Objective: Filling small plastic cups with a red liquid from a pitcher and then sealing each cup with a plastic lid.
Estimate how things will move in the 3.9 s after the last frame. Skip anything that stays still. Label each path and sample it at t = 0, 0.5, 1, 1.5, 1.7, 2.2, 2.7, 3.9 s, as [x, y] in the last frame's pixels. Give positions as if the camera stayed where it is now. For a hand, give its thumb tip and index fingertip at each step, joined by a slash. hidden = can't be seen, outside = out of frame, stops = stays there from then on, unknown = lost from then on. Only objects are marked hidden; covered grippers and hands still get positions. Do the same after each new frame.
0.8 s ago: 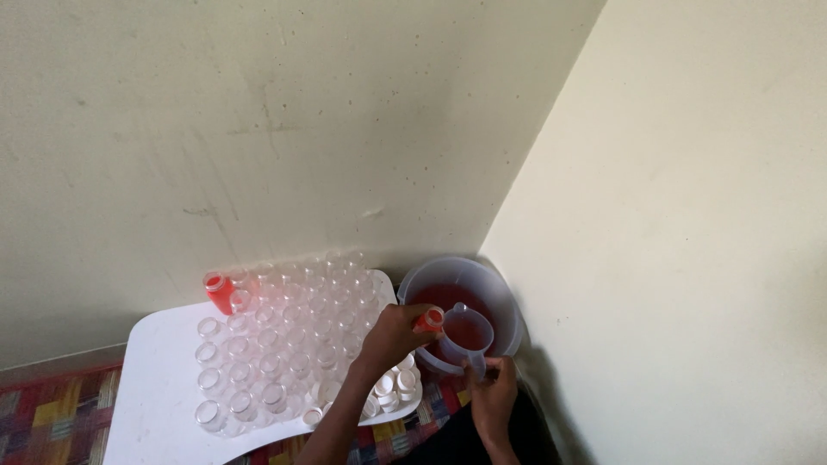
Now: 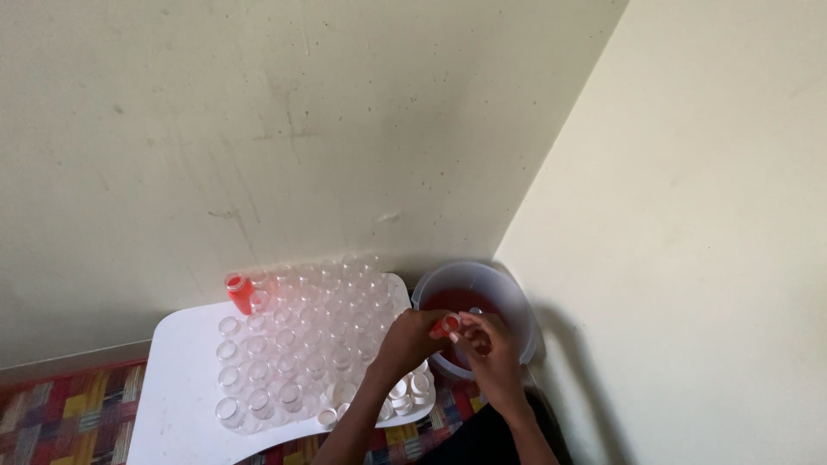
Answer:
small plastic bottle of red liquid: [446, 325] [445, 326] [447, 321] [409, 318] [325, 336] [171, 307] [189, 274] [223, 300]
left hand: [453, 339]/[454, 333] [445, 338]/[451, 330] [450, 336]/[449, 330] [416, 336]/[421, 302] [334, 357]/[335, 314] [178, 330]/[171, 288] [192, 293]/[189, 259] [216, 311]/[222, 288]
right hand: [456, 335]/[460, 315] [450, 329]/[454, 309] [454, 323]/[453, 308] [411, 324]/[412, 300] [331, 341]/[328, 317] [171, 320]/[173, 286] [189, 283]/[192, 259] [230, 312]/[223, 293]

